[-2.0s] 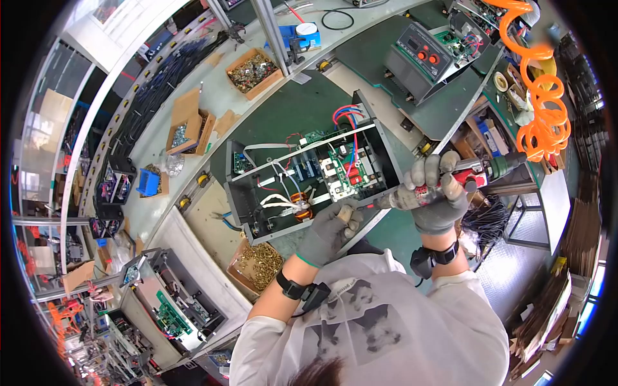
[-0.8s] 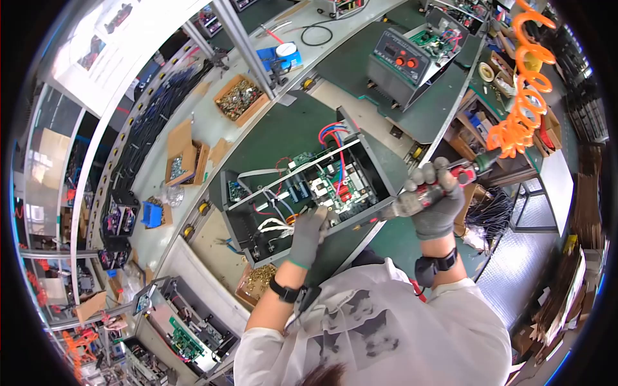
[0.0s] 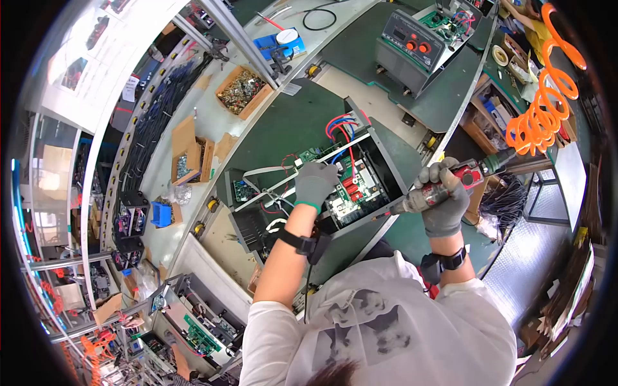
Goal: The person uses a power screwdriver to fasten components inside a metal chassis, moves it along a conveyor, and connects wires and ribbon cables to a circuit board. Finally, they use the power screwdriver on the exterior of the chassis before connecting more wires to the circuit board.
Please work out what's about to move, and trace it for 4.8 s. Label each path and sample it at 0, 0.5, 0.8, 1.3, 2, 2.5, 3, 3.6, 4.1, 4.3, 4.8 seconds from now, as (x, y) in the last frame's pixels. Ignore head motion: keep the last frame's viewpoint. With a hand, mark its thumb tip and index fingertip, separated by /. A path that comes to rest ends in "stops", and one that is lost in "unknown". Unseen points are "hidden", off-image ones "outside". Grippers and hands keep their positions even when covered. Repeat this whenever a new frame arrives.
red pneumatic screwdriver: (452, 183) (407, 147) (392, 145) (373, 154) (353, 160) (348, 173) (340, 184) (329, 186) (361, 192) (367, 199) (385, 200)
left hand: (331, 168)/(330, 176) (336, 173)/(334, 181) (334, 171)/(331, 182) (335, 172)/(323, 178) (336, 178)/(324, 180) (319, 191)/(327, 179) (314, 191)/(324, 182) (319, 191)/(324, 184) (330, 217)/(338, 210) (333, 211)/(344, 209) (339, 215)/(351, 217)
right hand: (447, 174)/(444, 165) (388, 144)/(389, 132) (368, 143)/(369, 135) (344, 164)/(345, 149) (331, 177)/(327, 161) (328, 184)/(323, 171) (321, 191)/(320, 176) (313, 191)/(311, 175) (363, 190)/(356, 162) (367, 197)/(360, 171) (386, 195)/(380, 166)

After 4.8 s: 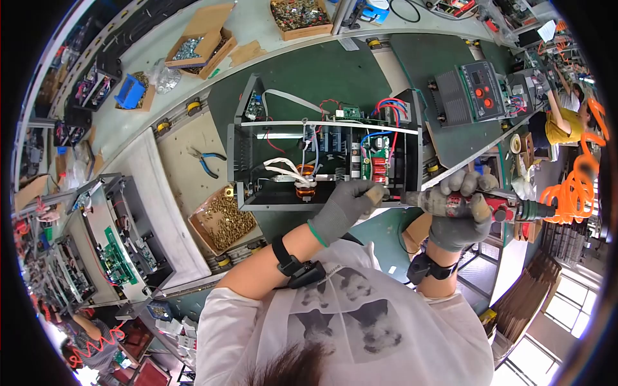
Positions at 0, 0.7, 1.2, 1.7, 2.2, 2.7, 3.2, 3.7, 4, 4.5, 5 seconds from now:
red pneumatic screwdriver: (473, 207) (485, 203) (494, 207) (480, 177) (470, 174) (459, 169) (445, 166) (474, 178) (464, 201) stops
left hand: (381, 191)/(385, 198) (396, 176)/(404, 192) (391, 158)/(399, 170) (394, 164)/(383, 165) (389, 176)/(387, 161) (384, 164)/(383, 155) (387, 154)/(385, 154) (361, 182)/(369, 185) (364, 183)/(369, 187) (365, 191)/(370, 196) (341, 176)/(344, 180)
right hand: (478, 203)/(485, 180) (493, 200)/(496, 182) (502, 202)/(505, 188) (471, 165)/(478, 157) (451, 158)/(463, 152) (436, 158)/(447, 150) (413, 158)/(425, 151) (453, 171)/(464, 154) (461, 198)/(470, 176) (462, 204)/(467, 181) (474, 200)/(475, 179)

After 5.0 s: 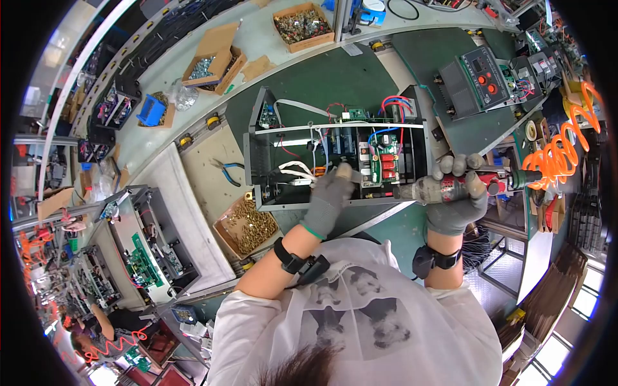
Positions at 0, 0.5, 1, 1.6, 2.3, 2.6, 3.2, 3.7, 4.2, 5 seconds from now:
red pneumatic screwdriver: (466, 185) (454, 183) (424, 177) (430, 175) (432, 176) (429, 179) (449, 176) (444, 220) (404, 232) (423, 236)
left hand: (348, 172)/(353, 176) (349, 174)/(352, 177) (320, 197)/(322, 194) (344, 181)/(339, 181) (350, 176)/(349, 175) (351, 178)/(351, 177) (351, 175)/(349, 175) (351, 178)/(344, 179) (351, 178)/(344, 173) (353, 233)/(357, 240)
right hand: (473, 180)/(473, 159) (458, 174)/(455, 163) (424, 175)/(418, 166) (427, 178)/(420, 166) (427, 180)/(421, 168) (428, 180)/(422, 168) (431, 175)/(438, 160) (430, 218)/(436, 206) (384, 220)/(397, 217) (413, 233)/(423, 224)

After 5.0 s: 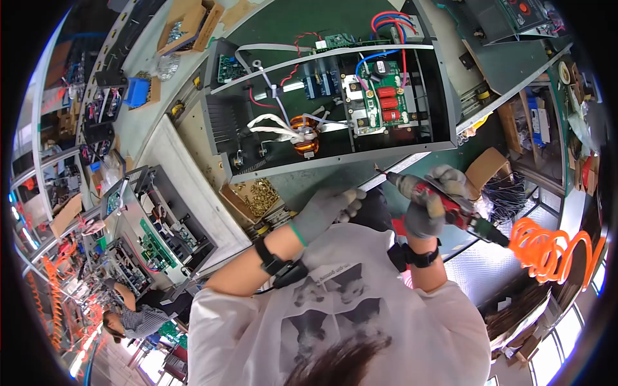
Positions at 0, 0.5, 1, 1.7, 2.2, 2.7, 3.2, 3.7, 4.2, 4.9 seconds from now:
red pneumatic screwdriver: (444, 205) (476, 226) (494, 225) (509, 197) (473, 139) (431, 134) (401, 126) (376, 150) (348, 156) (384, 162)
left hand: (354, 192)/(362, 200) (370, 169)/(382, 163) (364, 167)/(379, 173) (358, 160)/(373, 159) (332, 125)/(331, 120) (329, 126)/(327, 126) (328, 131)/(329, 130) (324, 140)/(323, 138) (322, 142)/(322, 139) (273, 150)/(282, 130)
right hand: (430, 200)/(445, 186) (484, 226)/(499, 197) (494, 233)/(507, 196) (510, 208)/(520, 169) (434, 132)/(457, 107) (385, 130)/(406, 107) (354, 122)/(364, 98) (329, 142)/(341, 116) (306, 146)/(319, 130) (332, 149)/(343, 112)

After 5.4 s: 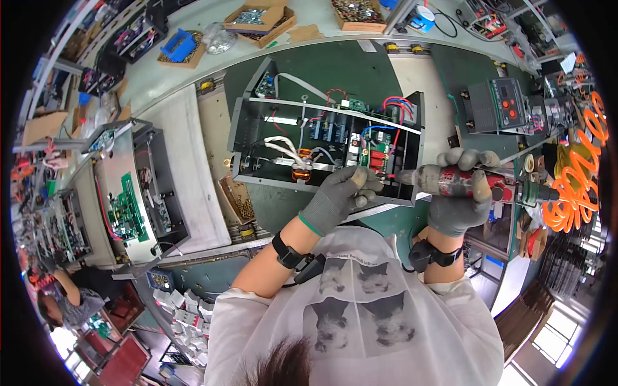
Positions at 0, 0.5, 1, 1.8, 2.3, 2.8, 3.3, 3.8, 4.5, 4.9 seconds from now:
red pneumatic screwdriver: (473, 184) (473, 192) (470, 178) (463, 165) (449, 164) (433, 164) (433, 160) (441, 164) stops
gray wire with ring terminal: (302, 125) (302, 125) (302, 125) (316, 135) (319, 152) (326, 150) (324, 155) (325, 147) (330, 142) (325, 144)
left hand: (362, 168)/(372, 175) (365, 167)/(377, 174) (344, 152)/(342, 164) (325, 145)/(322, 140) (316, 154)/(308, 148) (336, 135)/(326, 149) (330, 147)/(329, 154) (333, 142)/(330, 144) (338, 141)/(331, 136) (333, 144)/(327, 142)
right hand: (480, 178)/(485, 153) (473, 194)/(480, 171) (487, 175)/(485, 155) (465, 157)/(462, 147) (455, 159)/(447, 151) (437, 163)/(426, 153) (438, 160)/(428, 153) (448, 159)/(440, 152) stops

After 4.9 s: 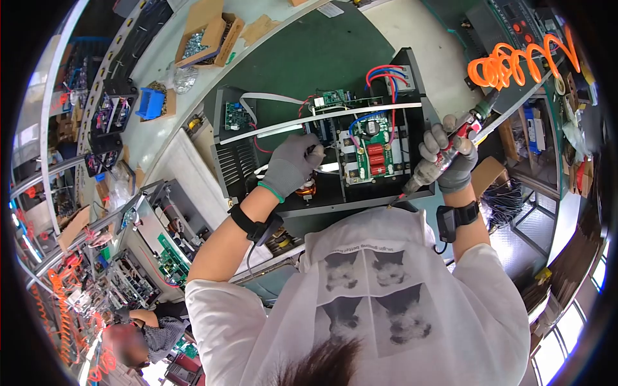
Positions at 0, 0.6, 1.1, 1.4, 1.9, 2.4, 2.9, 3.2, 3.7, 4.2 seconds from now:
red pneumatic screwdriver: (450, 150) (449, 153) (444, 154) (432, 149) (407, 99) (379, 120) (361, 123) (353, 135) (355, 144) (351, 141)
left hand: (321, 153)/(317, 152) (323, 148)/(319, 140) (326, 148)/(326, 144) (327, 148)/(329, 142) (333, 151)/(332, 143) (327, 153)/(332, 139) (332, 151)/(334, 138) (328, 154)/(332, 139) (332, 158)/(329, 142) (326, 149)/(321, 136)
right hand: (463, 143)/(451, 129) (467, 147)/(457, 133) (460, 149)/(448, 133) (439, 143)/(426, 130) (375, 103)/(377, 81) (340, 138)/(344, 120) (323, 137)/(326, 121) (319, 140)/(322, 126) (323, 143)/(327, 128) (322, 143)/(321, 125)

